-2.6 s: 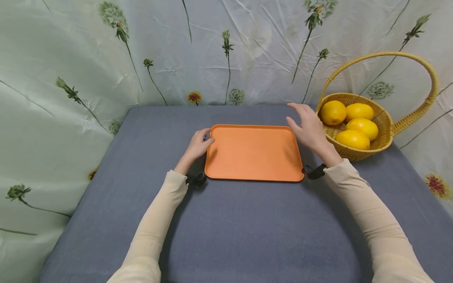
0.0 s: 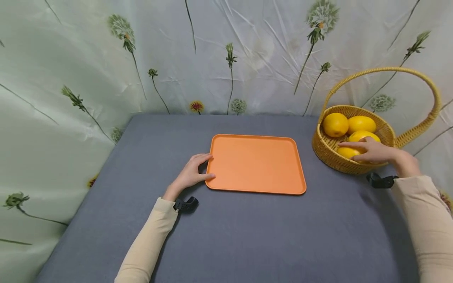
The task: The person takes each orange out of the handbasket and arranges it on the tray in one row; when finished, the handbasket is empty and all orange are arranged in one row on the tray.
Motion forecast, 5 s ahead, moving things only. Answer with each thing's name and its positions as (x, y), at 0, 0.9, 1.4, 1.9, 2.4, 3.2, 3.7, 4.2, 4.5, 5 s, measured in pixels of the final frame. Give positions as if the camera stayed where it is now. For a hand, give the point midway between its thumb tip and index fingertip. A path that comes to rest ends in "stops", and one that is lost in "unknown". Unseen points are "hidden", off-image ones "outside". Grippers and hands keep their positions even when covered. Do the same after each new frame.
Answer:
yellow-orange oval fruit: (350, 153) (346, 151) (347, 142) (345, 136) (330, 133) (295, 132) (274, 135) (255, 137) (247, 138) (236, 138)
right hand: (341, 153) (344, 147) (351, 133) (348, 129) (335, 128) (297, 127) (276, 128) (256, 131) (247, 131) (234, 131)

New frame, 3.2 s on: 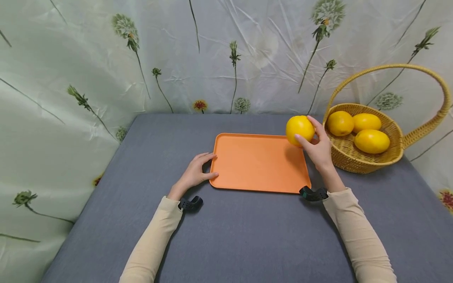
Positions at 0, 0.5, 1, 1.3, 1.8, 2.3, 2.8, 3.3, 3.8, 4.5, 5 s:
yellow-orange oval fruit: (300, 130) (279, 134) (260, 136) (252, 136) (240, 137) (235, 136) (226, 134) stops
right hand: (302, 125) (280, 127) (260, 130) (251, 130) (238, 130) (232, 130) (224, 128) (222, 129) (223, 129) (235, 130) (255, 128)

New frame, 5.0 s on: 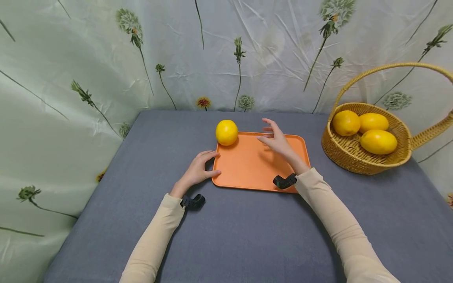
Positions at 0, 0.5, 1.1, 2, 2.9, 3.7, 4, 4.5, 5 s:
right hand: (259, 127) (280, 122) (307, 121) (346, 112) (353, 112) (340, 120) (340, 121) (343, 121) (346, 120)

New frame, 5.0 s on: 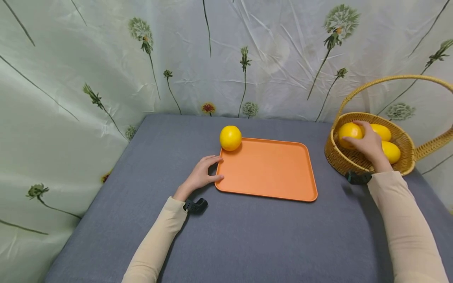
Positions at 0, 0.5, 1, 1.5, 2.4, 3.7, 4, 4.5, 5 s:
yellow-orange oval fruit: (350, 135) (354, 135) (356, 134) (358, 134) (345, 132) (297, 133) (283, 136) (271, 138) (266, 140)
right hand: (350, 128) (354, 127) (358, 126) (360, 127) (349, 127) (299, 127) (285, 129) (271, 132) (265, 133)

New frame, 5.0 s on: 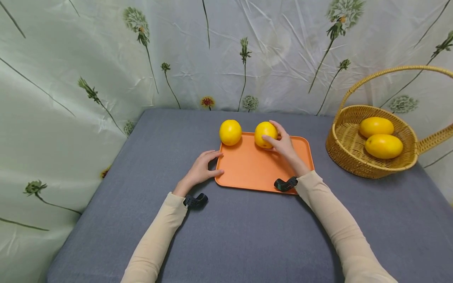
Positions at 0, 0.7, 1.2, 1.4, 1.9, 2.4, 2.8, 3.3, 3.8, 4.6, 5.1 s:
yellow-orange oval fruit: (266, 134) (259, 135) (255, 134) stops
right hand: (265, 127) (258, 127) (255, 127) (253, 127) (255, 127) (256, 128) (267, 131) (279, 133) (298, 129) (333, 127) (359, 127)

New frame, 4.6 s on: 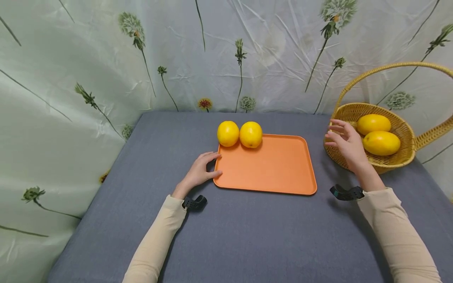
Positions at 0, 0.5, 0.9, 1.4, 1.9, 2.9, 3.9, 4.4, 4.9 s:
yellow-orange oval fruit: (382, 143) (382, 143) (382, 143) (382, 143) (380, 144) (368, 145) stops
right hand: (329, 126) (354, 125) (373, 124) (393, 123) (398, 125) (378, 130) (367, 136) (363, 139) (363, 138)

